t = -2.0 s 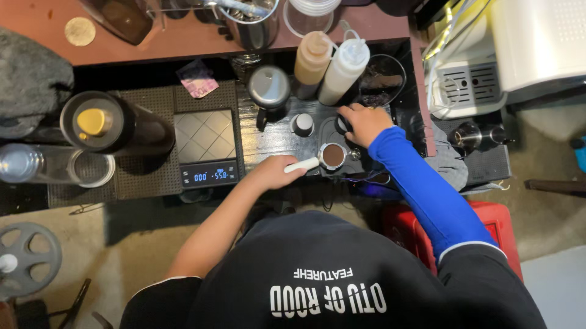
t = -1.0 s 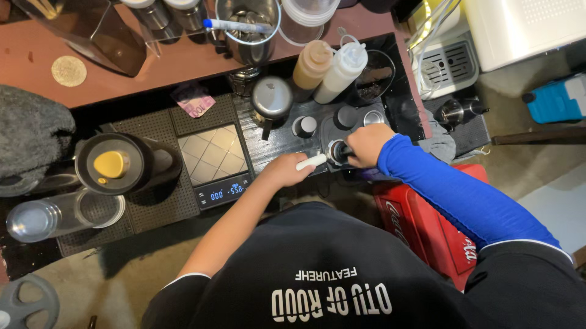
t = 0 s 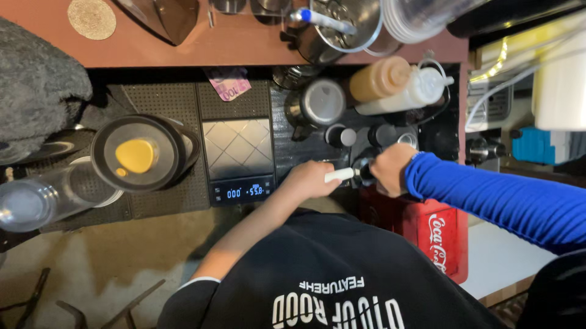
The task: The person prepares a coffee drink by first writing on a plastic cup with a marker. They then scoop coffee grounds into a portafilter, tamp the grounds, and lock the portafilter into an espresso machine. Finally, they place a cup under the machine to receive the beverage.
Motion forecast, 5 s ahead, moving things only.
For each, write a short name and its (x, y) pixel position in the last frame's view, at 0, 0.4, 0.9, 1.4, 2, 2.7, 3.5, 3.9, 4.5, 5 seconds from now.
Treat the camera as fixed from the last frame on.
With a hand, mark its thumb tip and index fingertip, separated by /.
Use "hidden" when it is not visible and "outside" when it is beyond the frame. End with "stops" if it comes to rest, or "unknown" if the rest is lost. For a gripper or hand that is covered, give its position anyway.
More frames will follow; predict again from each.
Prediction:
white-handled portafilter: (353, 173) (348, 162) (357, 162) (361, 172) (366, 182) (370, 182) (365, 195) (134, 285) (52, 266) (384, 237)
black-handled tamper: (366, 171) (366, 170) (367, 169) (367, 166) (378, 172) (424, 177) hidden hidden (415, 175) (415, 175)
round metal puck screen: (92, 17) (92, 17) (92, 17) (92, 17) (92, 17) (92, 17) (92, 17) (92, 17) (183, 88) (373, 185)
left hand: (339, 181)/(331, 176) (337, 180)/(329, 176) (339, 180)/(331, 176) (339, 181)/(332, 175) (337, 180)/(328, 172) (336, 180)/(328, 172) (326, 202)/(318, 199) (160, 289)/(168, 271) (103, 265)/(111, 254) (331, 224)/(320, 211)
right hand: (381, 184)/(385, 170) (371, 184)/(384, 175) (373, 183)/(387, 174) (368, 160)/(387, 169) (373, 187)/(397, 156) (427, 185)/(440, 177) (430, 174)/(454, 149) (166, 86)/(122, 47) (200, 104)/(198, 83) (399, 197)/(401, 185)

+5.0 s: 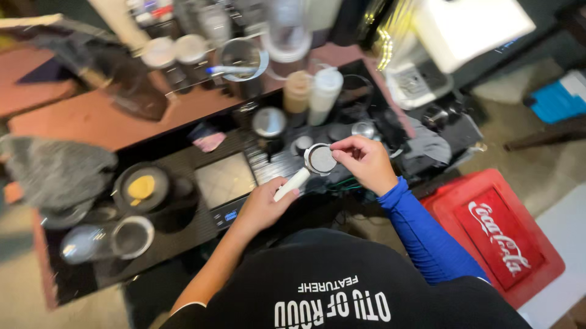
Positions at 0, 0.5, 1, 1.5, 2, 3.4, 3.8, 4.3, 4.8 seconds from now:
white-handled portafilter: (309, 170) (455, 131) (469, 89) (480, 80) (490, 70) (481, 69) stops
round metal puck screen: (321, 159) (423, 134) hidden hidden hidden hidden hidden hidden hidden
small clear shot glass: hidden hidden hidden hidden hidden hidden hidden (416, 86) (414, 101)
left hand: (297, 193)/(292, 191) (401, 164)/(396, 165) (461, 92)/(440, 85) (497, 38)/(496, 16) (491, 44)/(497, 22) (507, 71)/(502, 85) (522, 126)/(522, 105) (447, 143)/(441, 143) (418, 157)/(413, 153)
right hand: (334, 155)/(333, 148) (444, 146)/(441, 152) (435, 101)/(429, 102) (431, 64)/(415, 63) (442, 72)/(438, 86) (508, 92)/(506, 74) (545, 79)/(514, 72) (462, 138)/(442, 128) (404, 119)/(413, 89)

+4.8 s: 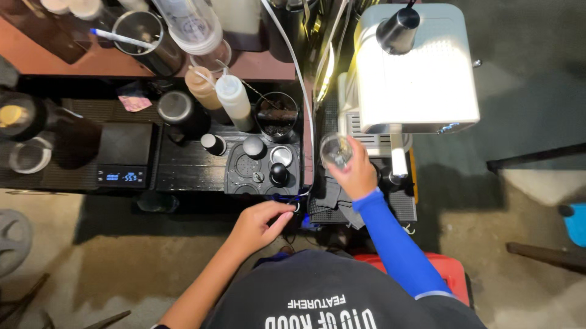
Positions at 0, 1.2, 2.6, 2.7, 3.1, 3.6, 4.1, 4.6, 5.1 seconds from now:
small clear shot glass: (336, 151) (536, 227) hidden hidden hidden hidden hidden hidden hidden
left hand: (289, 216)/(291, 209) (472, 233)/(486, 170) (443, 220)/(436, 205) (456, 216)/(449, 199) (451, 211)/(441, 196) (455, 156)/(454, 144) (468, 136)/(491, 89) (470, 133)/(493, 88) (464, 152)/(499, 84)
right hand: (331, 166)/(350, 136) (557, 236)/(529, 215) (390, 135)/(393, 122) (390, 133)/(392, 119) (391, 129)/(393, 116) (447, 152)/(449, 155) (472, 123)/(481, 114) (456, 89)/(472, 77) (471, 118)/(515, 87)

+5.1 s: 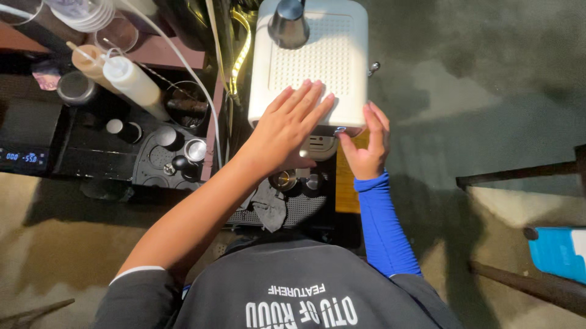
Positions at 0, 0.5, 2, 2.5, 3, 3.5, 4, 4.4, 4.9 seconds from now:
small clear shot glass: hidden (332, 129) hidden (288, 130) stops
black and steel dosing cup: (123, 130) (123, 130) (123, 130) (123, 130) (118, 134) (28, 87) (67, 123) (77, 124) (77, 124)
left hand: (313, 162)/(333, 95) (197, 218)/(201, 214) outside outside outside outside outside outside outside
right hand: (337, 130)/(369, 102) (327, 135)/(338, 126) outside outside (78, 147)/(79, 126) outside outside (3, 173)/outside outside

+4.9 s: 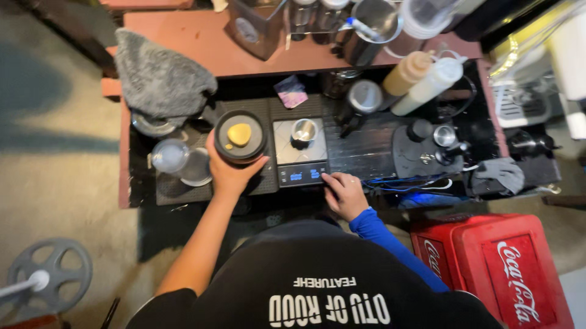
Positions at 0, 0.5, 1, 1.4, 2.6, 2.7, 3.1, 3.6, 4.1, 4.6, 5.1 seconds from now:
stack of clear plastic cups: (428, 13) (428, 13) outside outside outside outside outside (522, 16) (524, 26) (536, 32) (539, 31)
left hand: (266, 156)/(215, 126) (276, 139)/(224, 114) (287, 155)/(219, 123) (400, 131)/(398, 107) (478, 39)/outside (483, 41)/outside (490, 29)/outside (477, 39)/outside (473, 43)/outside (470, 45)/outside (470, 48)/outside
right hand: (327, 189)/(324, 174) (444, 94)/(448, 87) outside outside (472, 32)/outside (472, 31)/outside (488, 24)/outside (501, 31)/(534, 8) (505, 43)/(539, 23) (526, 42)/(546, 26) (539, 38)/(549, 23)

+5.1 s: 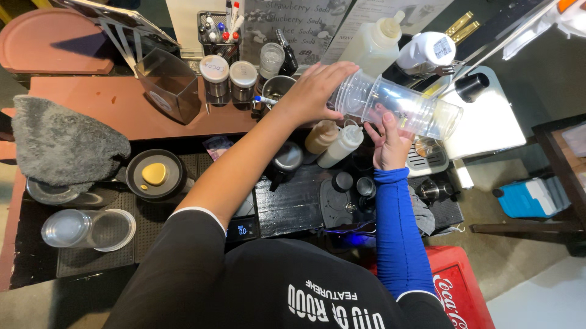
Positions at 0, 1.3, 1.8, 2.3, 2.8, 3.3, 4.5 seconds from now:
stack of clear plastic cups: (398, 105) (403, 105) (405, 101) (400, 103) (431, 147) (431, 179) (416, 163)
clear plastic cup: hidden hidden (322, 87) (328, 77) (339, 56) (337, 57) (408, 87)
left hand: (340, 121)/(358, 66) (337, 120)/(355, 68) (311, 112)/(325, 63) (324, 103)/(334, 63) (324, 107)/(329, 85) (334, 110)/(344, 104) (382, 166)/(364, 119)
right hand: (388, 115)/(398, 103) (403, 113)/(412, 106) (405, 111)/(415, 104) (421, 118)/(409, 107) (447, 168)/(430, 132) (417, 201)/(437, 166) (441, 189)/(415, 156)

